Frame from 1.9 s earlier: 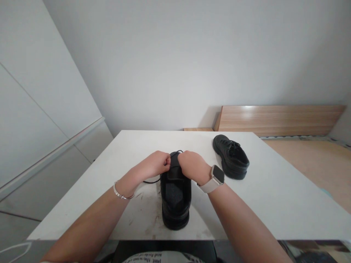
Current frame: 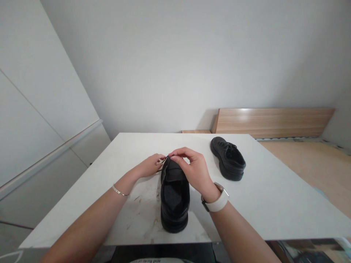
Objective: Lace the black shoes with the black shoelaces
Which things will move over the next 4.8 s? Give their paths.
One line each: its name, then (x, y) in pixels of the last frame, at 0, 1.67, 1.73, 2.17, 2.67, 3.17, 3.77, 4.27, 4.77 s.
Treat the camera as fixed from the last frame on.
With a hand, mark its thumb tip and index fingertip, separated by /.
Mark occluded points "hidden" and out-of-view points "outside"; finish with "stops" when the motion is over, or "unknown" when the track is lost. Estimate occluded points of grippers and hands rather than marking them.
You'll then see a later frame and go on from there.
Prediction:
black shoelace: (165, 160) (149, 113) (144, 107) (150, 105) (160, 98) (168, 146) (176, 165) stops
left hand: (166, 162)/(167, 161) (188, 174)/(184, 167) (188, 173)/(184, 168) (189, 170)/(187, 165) (180, 134)/(182, 117) (160, 118)/(170, 115) (105, 133)/(111, 137) (129, 147)/(130, 143) (166, 168)/(168, 169)
right hand: (172, 156)/(170, 156) (132, 18)/(119, 30) unknown

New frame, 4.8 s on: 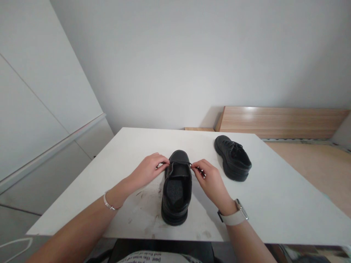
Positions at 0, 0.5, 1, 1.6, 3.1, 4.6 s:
black shoelace: (179, 163) (179, 163) (179, 163) (179, 163) (179, 163) (183, 151)
left hand: (168, 165)/(170, 166) (168, 166)/(170, 167) (168, 168)/(169, 169) (168, 167)/(170, 168) (167, 167)/(174, 168) (186, 134)/(185, 123)
right hand: (194, 168)/(191, 169) (194, 167)/(189, 168) (193, 168)/(189, 169) (193, 168)/(189, 169) (193, 169)/(187, 169) (189, 134)/(188, 133)

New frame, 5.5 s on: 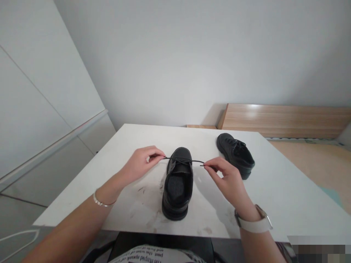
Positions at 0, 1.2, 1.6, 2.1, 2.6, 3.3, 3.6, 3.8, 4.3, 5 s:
black leather shoe: (178, 183) (178, 183) (178, 184) (178, 184) (176, 197) stops
black shoelace: (180, 159) (181, 161) (183, 162) (182, 162) (181, 162) (180, 165) (180, 163) (180, 167) (177, 173) (178, 175)
left hand: (162, 156)/(164, 158) (171, 164)/(174, 166) (176, 169)/(179, 161) (174, 164)/(177, 167) (178, 144)/(181, 144) (185, 149)/(184, 149) (185, 145)/(186, 143) (173, 143)/(175, 143) (155, 165)/(157, 166) (165, 181)/(168, 184)
right hand: (206, 166)/(205, 168) (196, 168)/(191, 170) (190, 171)/(187, 164) (192, 167)/(188, 170) (189, 154)/(180, 156) (186, 152)/(183, 145) (187, 148)/(186, 147) (198, 145)/(199, 149) (205, 174)/(204, 175) (199, 185)/(196, 188)

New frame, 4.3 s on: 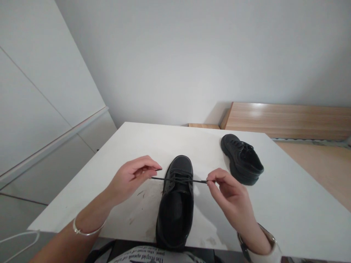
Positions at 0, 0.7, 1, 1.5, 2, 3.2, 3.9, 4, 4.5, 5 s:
black leather shoe: (175, 201) (175, 201) (175, 201) (175, 201) (176, 203) (182, 206) stops
black shoelace: (180, 179) (180, 181) (181, 182) (182, 183) (182, 180) (184, 173) (183, 177) stops
left hand: (156, 170)/(159, 171) (167, 187)/(169, 190) (169, 183)/(170, 188) (168, 186)/(171, 188) (169, 188)/(179, 185) (192, 176)/(189, 176) (179, 180)/(185, 182) (177, 182)/(183, 185) (175, 174)/(174, 175) (184, 181)/(185, 175)
right hand: (210, 181)/(209, 183) (203, 193)/(200, 197) (202, 191)/(199, 195) (200, 191)/(196, 194) (191, 192)/(185, 185) (185, 164)/(184, 167) (184, 175)/(181, 178) (188, 174)/(186, 176) (200, 171)/(199, 178) (185, 178)/(184, 176)

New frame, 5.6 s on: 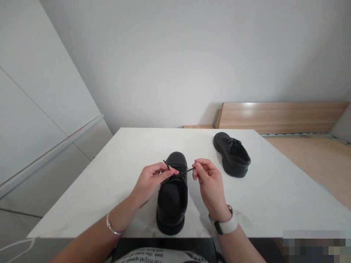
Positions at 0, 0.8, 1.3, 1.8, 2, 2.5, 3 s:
black leather shoe: (173, 194) (173, 194) (173, 194) (173, 194) (173, 194) (173, 194) (180, 181)
black shoelace: (180, 172) (179, 172) (180, 171) (179, 169) (178, 171) (175, 175) (178, 163)
left hand: (174, 171)/(174, 175) (179, 174)/(180, 177) (176, 178)/(180, 183) (178, 174)/(181, 177) (175, 172)/(178, 174) (166, 185)/(171, 186) (175, 202)/(177, 198)
right hand: (195, 163)/(195, 163) (185, 177)/(180, 181) (185, 174)/(177, 172) (180, 171)/(175, 172) (180, 172)/(177, 173) (183, 173)/(182, 174) (200, 190)/(196, 189)

